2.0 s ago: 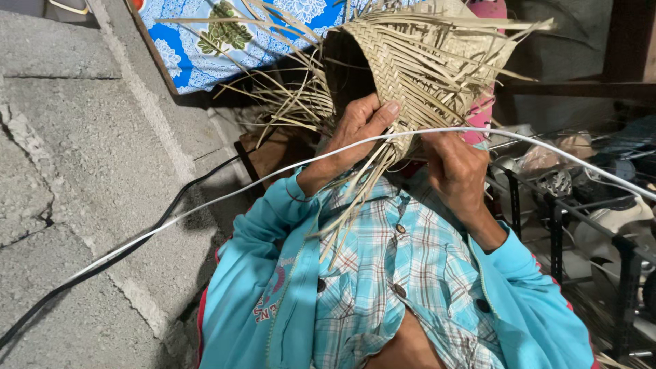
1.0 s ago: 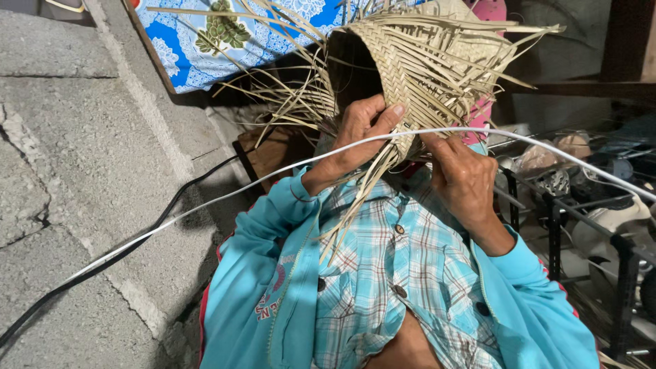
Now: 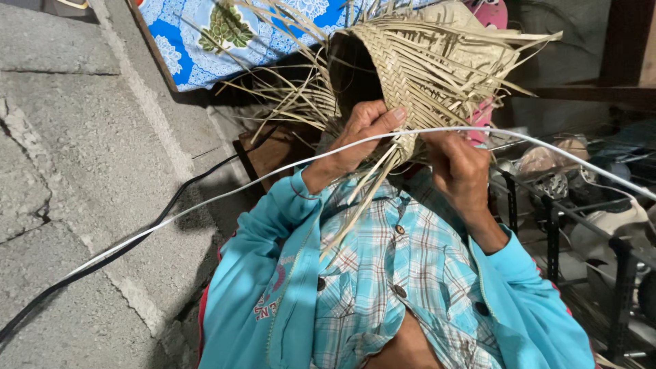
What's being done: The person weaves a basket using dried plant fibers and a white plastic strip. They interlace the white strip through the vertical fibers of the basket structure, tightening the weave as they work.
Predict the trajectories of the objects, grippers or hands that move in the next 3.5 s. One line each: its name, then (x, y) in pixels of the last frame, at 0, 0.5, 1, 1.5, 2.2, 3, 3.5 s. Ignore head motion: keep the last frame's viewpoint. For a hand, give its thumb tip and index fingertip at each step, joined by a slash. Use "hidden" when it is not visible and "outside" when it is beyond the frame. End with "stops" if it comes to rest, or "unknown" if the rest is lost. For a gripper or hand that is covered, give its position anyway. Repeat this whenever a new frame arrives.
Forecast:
woven palm fiber basket: (412, 76) (410, 77) (408, 80) (411, 82) (414, 83) (418, 82) (423, 84)
left hand: (401, 112)/(412, 125) (402, 113)/(412, 133) (415, 122)/(413, 134) (393, 130)/(384, 125) (387, 141)/(398, 131) (298, 42)/(308, 43) (281, 29)/(293, 29)
right hand: (435, 144)/(427, 134) (431, 141)/(429, 132) (427, 136)/(429, 133) (424, 140)/(428, 137) (419, 141)/(428, 138) (426, 141)/(432, 139) (432, 144)/(438, 139)

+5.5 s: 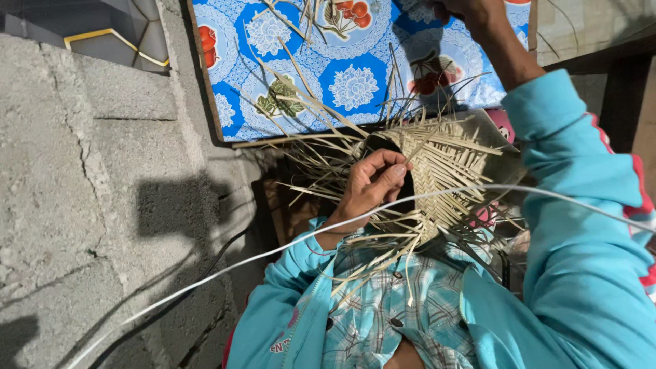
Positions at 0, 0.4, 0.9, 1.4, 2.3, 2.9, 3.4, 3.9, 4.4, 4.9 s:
small knife: hidden (440, 43) (417, 62) (395, 81) (393, 89) (415, 93) hidden hidden hidden hidden
left hand: (401, 168)/(408, 168) (397, 158)/(405, 152) (398, 125)/(403, 118) (398, 108)/(400, 103) (398, 110)/(396, 107) (405, 110)/(406, 106) (408, 168)/(413, 162) (420, 218)/(420, 214) (423, 212)/(420, 206) (421, 217)/(418, 212)
right hand: (436, 5)/(423, 6) (458, 30)/(434, 20) (460, 10)/(466, 3) (399, 91)/(410, 84) (408, 101)/(417, 108) (426, 99)/(445, 121) unknown

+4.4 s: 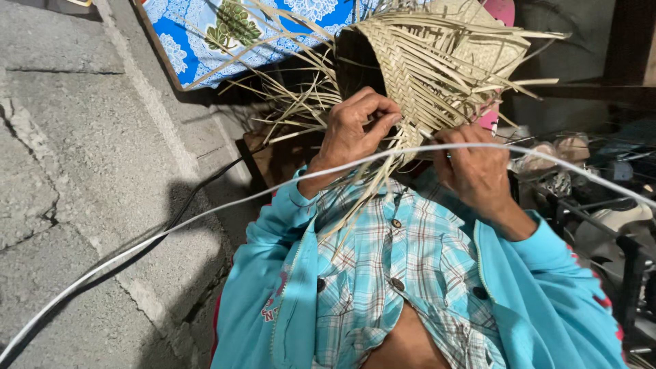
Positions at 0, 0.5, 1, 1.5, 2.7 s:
left hand: (399, 117)/(396, 110) (399, 125)/(396, 120) (405, 123)/(400, 120) (405, 127)/(403, 124) (424, 111)/(401, 109)

